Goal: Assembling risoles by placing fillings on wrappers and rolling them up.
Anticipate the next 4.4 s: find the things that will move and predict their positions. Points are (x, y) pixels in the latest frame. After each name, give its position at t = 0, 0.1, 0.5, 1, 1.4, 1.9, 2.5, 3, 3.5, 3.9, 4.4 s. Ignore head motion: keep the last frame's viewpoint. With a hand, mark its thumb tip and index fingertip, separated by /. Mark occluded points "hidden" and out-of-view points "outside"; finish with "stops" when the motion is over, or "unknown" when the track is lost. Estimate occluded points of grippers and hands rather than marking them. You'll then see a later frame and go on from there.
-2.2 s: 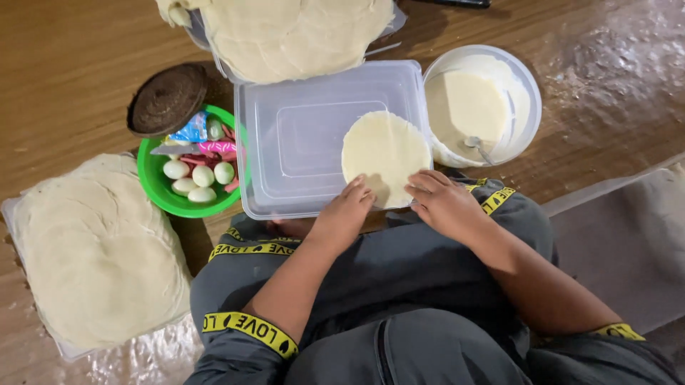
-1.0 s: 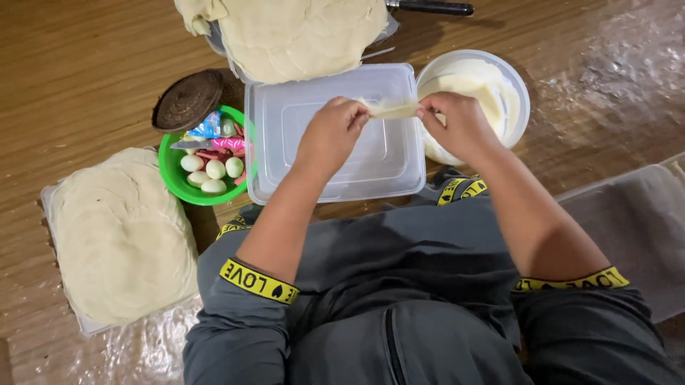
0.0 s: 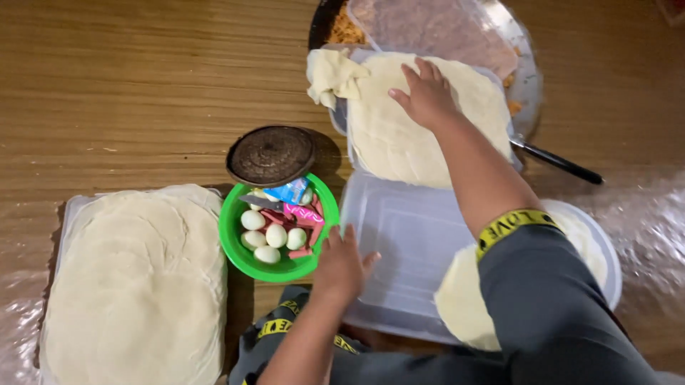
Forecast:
round pale wrapper: hidden hidden hidden (409, 79) (397, 78) (390, 99) (427, 191) (399, 248) (378, 284) (373, 273) (382, 293)
left hand: (374, 255)/(347, 226) (375, 255)/(346, 228) (378, 255)/(349, 226) (376, 252)/(348, 227) (349, 225)/(316, 199) (342, 220)/(335, 201) (419, 252)/(395, 200) (374, 269)/(376, 267) (355, 355)/(356, 347) (358, 328)/(352, 319) (398, 299)/(393, 290)
right hand: (395, 94)/(409, 69) (380, 80)/(401, 60) (379, 73)/(396, 64) (395, 67)/(393, 66) (377, 72)/(384, 61) (378, 115)/(380, 106) (432, 208)/(427, 195) (429, 256)/(431, 264) (408, 346)/(408, 339) (416, 303)/(419, 284) (413, 331)/(420, 301)

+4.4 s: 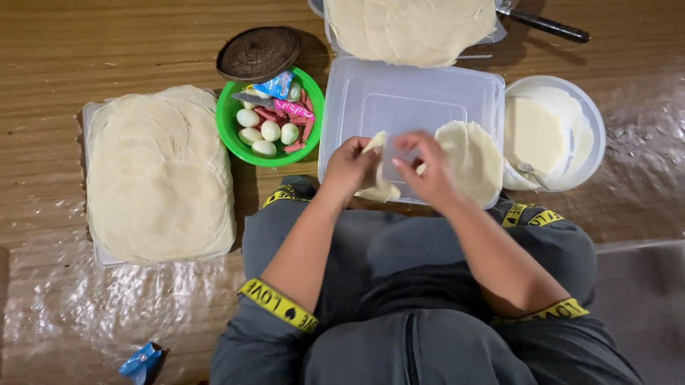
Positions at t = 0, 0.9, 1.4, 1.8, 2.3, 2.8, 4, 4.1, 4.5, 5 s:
round pale wrapper: (376, 169) (367, 116) (374, 156) (383, 160) stops
round pale wrapper: hidden hidden hidden hidden outside outside outside outside (415, 109) (412, 133)
left hand: (380, 150)/(377, 147) (343, 112)/(342, 113) (354, 211)/(353, 194) (372, 55)/(359, 32) (337, 45)/(334, 30) (336, 56)/(335, 42) (310, 44)/(306, 33) (307, 36)/(297, 22) (378, 91)/(381, 92) (397, 105)/(394, 103)
right hand: (387, 166)/(394, 138) (399, 108)/(401, 110) (396, 210)/(402, 196) (434, 13)/outside outside outside outside outside (419, 96)/(418, 87) (450, 91)/(445, 100)

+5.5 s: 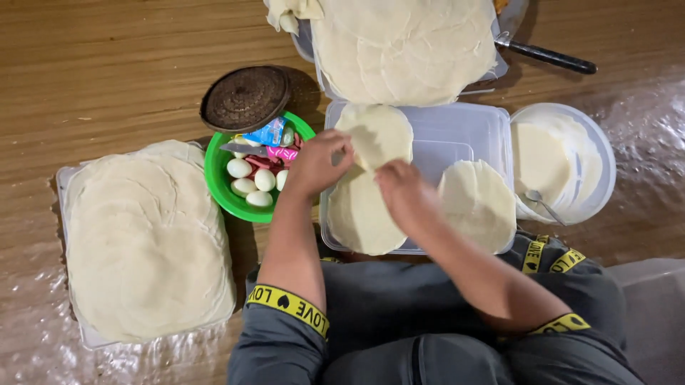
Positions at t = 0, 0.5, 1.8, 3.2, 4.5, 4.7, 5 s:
round pale wrapper: (375, 139) (376, 136) (387, 147) stops
round pale wrapper: hidden hidden outside (432, 197) (485, 173) (479, 160) (479, 160)
left hand: (353, 154)/(348, 156) (350, 133)/(346, 140) (334, 99)/(335, 91) (412, 172)/(407, 173) (476, 181)/(465, 180) (464, 192)/(455, 178) (415, 155)/(414, 139)
right hand: (379, 184)/(379, 177) (389, 148)/(391, 137) outside (432, 183)/(432, 166) (505, 228)/(504, 209) (498, 229)/(498, 209) (487, 65)/(503, 48)

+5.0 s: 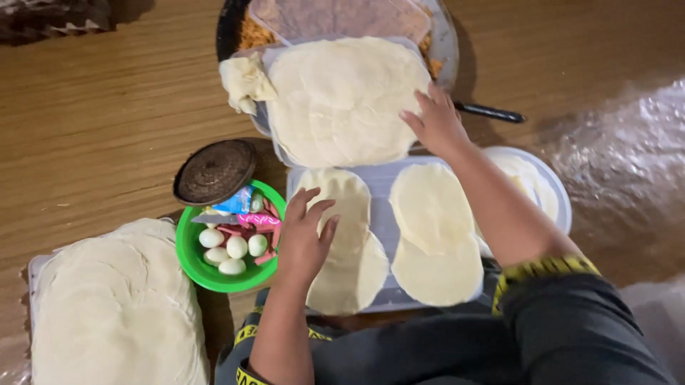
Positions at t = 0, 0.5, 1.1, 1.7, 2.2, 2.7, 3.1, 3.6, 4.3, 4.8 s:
round pale wrapper: (342, 77) (342, 77) (334, 56) (320, 142) (392, 265) (406, 245) (384, 250) (396, 256) stops
round pale wrapper: hidden hidden hidden hidden hidden hidden hidden hidden (386, 65) (363, 57)
left hand: (338, 220)/(335, 204) (305, 187)/(302, 172) (302, 192)/(301, 180) (266, 188)/(246, 166) (369, 278)/(370, 282) (386, 279)/(383, 274) (383, 318)/(372, 304) (376, 266)/(366, 241) (358, 240)/(350, 221) (360, 243)/(353, 222)
right hand: (403, 117)/(417, 98) (356, 54)/(377, 56) (356, 37)/(359, 38) (340, 103)/(330, 108) (419, 276)/(418, 267) (437, 259)/(434, 260) (414, 311)/(412, 302) (410, 109)/(422, 89) (415, 63)/(430, 56) (386, 43)/(389, 40)

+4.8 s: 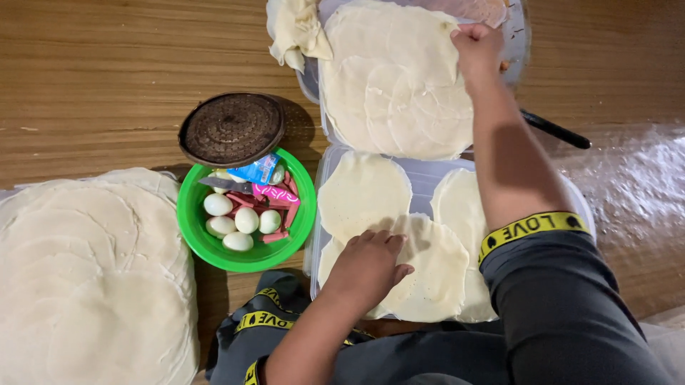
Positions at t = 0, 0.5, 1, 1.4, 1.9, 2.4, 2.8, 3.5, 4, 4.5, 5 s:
round pale wrapper: (423, 48) (434, 28) (426, 235) (449, 224) (427, 226) (439, 212) stops
left hand: (405, 269)/(398, 241) (406, 263)/(398, 241) (406, 251)/(391, 220) (437, 227)/(434, 230) (408, 281)/(403, 276) (356, 259)/(349, 239) (300, 268)/(279, 249) (251, 269)/(223, 260) (261, 270)/(242, 257) (257, 269)/(234, 260) (243, 244)/(236, 226)
right hand: (457, 37)/(459, 34) (456, 13)/(449, 11) (456, 220)/(450, 221) (509, 230)/(493, 224) (459, 291)/(440, 282) (388, 300)/(393, 292) (215, 231)/(219, 230) (208, 244)/(216, 214) (213, 240)/(216, 214) (222, 234)/(219, 219) (286, 223)/(270, 214)

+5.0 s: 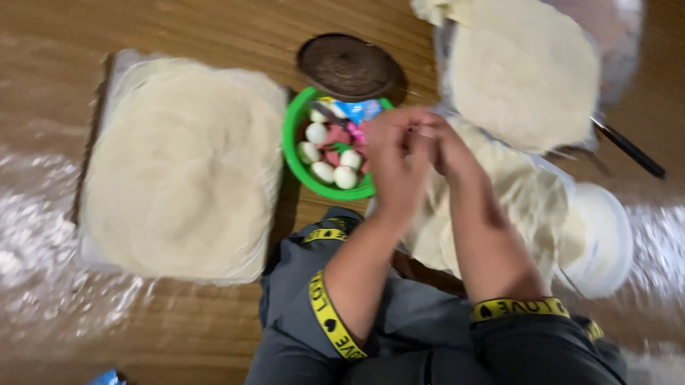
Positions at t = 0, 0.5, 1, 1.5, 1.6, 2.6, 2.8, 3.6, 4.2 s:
pink sausage strip: hidden (472, 163) (472, 163) (472, 163) (472, 163) (472, 163) (465, 160) (544, 231) hidden
pink sausage strip: hidden (520, 176) (535, 213) stops
pink sausage strip: hidden (483, 192) (481, 194) (501, 260) (496, 255) stops
pink sausage strip: hidden (470, 164) (471, 173) (475, 174) (473, 211) (435, 234) stops
pink sausage strip: hidden (436, 195) (436, 195) (436, 195) (436, 195) (445, 194) (448, 192) (461, 180) (461, 180)
peeled boiled egg: (316, 133) (316, 133) (316, 133) (316, 133) (316, 133) (316, 133) (316, 133) (316, 133) (314, 119)
left hand: (424, 131)/(426, 114) (464, 178)/(468, 164) (461, 179)/(463, 170) (466, 186)/(467, 178) (462, 216)/(462, 210) (461, 195)/(460, 187) (458, 199)/(461, 186) (452, 192)/(450, 173) (355, 124)/(344, 131)
right hand: (412, 142)/(399, 130) (518, 186)/(519, 183) (484, 201)/(490, 188) (520, 260)/(518, 255) (529, 229)/(530, 230) (525, 187)/(526, 180) (487, 168)/(490, 164) (560, 250)/(562, 242) (550, 214)/(549, 201)

